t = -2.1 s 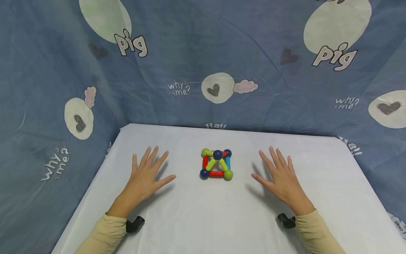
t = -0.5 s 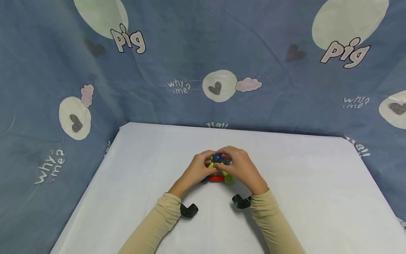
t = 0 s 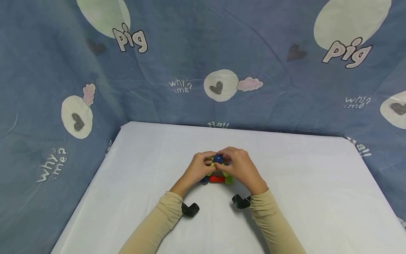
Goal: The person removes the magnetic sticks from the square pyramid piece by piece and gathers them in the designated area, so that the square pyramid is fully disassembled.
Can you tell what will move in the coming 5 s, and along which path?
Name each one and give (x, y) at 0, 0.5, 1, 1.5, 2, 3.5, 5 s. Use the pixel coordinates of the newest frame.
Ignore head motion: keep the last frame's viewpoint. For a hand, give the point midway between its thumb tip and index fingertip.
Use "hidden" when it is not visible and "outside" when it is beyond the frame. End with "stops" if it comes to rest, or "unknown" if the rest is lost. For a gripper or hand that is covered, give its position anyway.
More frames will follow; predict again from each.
dark blue magnetic ball: (218, 159) (224, 150) (232, 147) stops
left hand: (213, 160) (216, 161) (217, 161) (216, 161) (217, 161) (216, 161) (203, 163)
right hand: (209, 160) (215, 150) (225, 147) (229, 143) (227, 145) (227, 144) (220, 172)

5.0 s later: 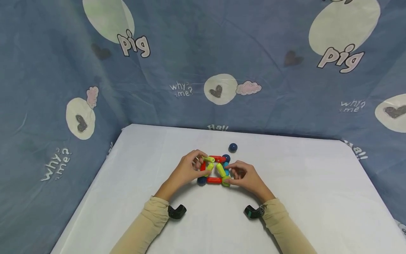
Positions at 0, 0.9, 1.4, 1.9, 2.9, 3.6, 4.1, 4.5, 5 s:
yellow-green magnetic stick: (209, 169) (207, 170) (206, 169) (204, 164) (186, 155) (164, 157) stops
left hand: (203, 165) (202, 175) (201, 175) (199, 170) (179, 157) (157, 157) (157, 155) (158, 154) (174, 155)

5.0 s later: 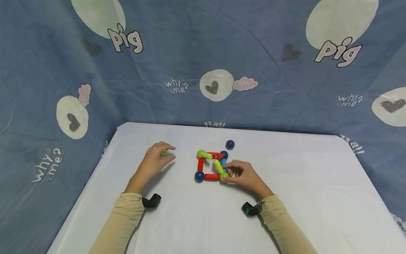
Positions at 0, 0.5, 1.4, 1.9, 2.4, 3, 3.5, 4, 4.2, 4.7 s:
yellow-green magnetic stick: (207, 155) (207, 155) (204, 154) (202, 152) (201, 151) (201, 151) (194, 148) (162, 153) (156, 153) (151, 160)
left hand: (170, 153) (198, 156) (200, 155) (199, 154) (198, 153) (198, 154) (189, 151) (158, 155) (150, 156) (145, 160)

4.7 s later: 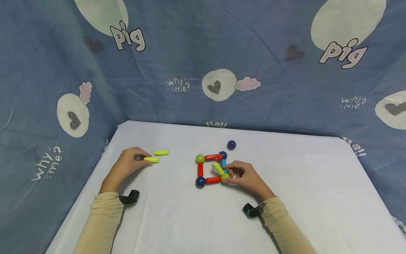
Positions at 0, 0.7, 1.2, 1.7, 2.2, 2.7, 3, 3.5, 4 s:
red magnetic stick: (219, 157) (219, 157) (219, 157) (219, 157) (219, 157) (218, 164) (217, 165) (217, 163) (221, 166)
yellow-green magnetic stick: (218, 169) (218, 169) (218, 169) (218, 169) (218, 169) (214, 175) (214, 176) (215, 179) (216, 182)
square of magnetic sticks and balls: (212, 169) (212, 169) (212, 169) (212, 171) (212, 170) (209, 175) (208, 176) (208, 179) (210, 181)
left hand: (146, 160) (145, 160) (145, 159) (153, 157) (172, 160) (198, 162) (209, 163) (214, 165) (217, 168)
right hand: (217, 174) (217, 174) (217, 174) (218, 174) (221, 160) (221, 163) (221, 164) (219, 166) (218, 168)

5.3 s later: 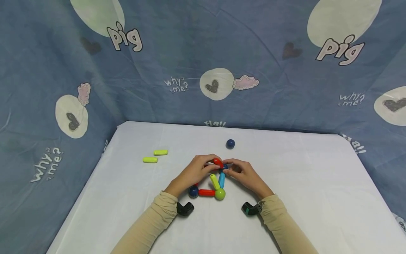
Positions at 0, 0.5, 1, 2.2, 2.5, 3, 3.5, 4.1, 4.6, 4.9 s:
red magnetic stick: (218, 162) (208, 152) (210, 154) (152, 168) stops
left hand: (215, 164) (205, 154) (206, 156) (149, 169) (149, 170) (148, 170) (152, 170) (188, 176) (215, 186) (212, 190)

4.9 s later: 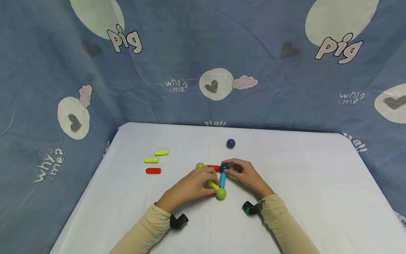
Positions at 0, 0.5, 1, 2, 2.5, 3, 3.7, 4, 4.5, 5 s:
yellow-green magnetic stick: (214, 186) (214, 186) (214, 189) (212, 187) (204, 174) (181, 157) stops
square of magnetic sticks and balls: (210, 180) (211, 180) (211, 180) (211, 180) (210, 181) (210, 181) (210, 180) (210, 180) (210, 180) (208, 191)
left hand: (212, 189) (212, 189) (213, 192) (212, 189) (204, 176) (181, 158) (179, 157) (179, 157) (189, 170) (202, 178)

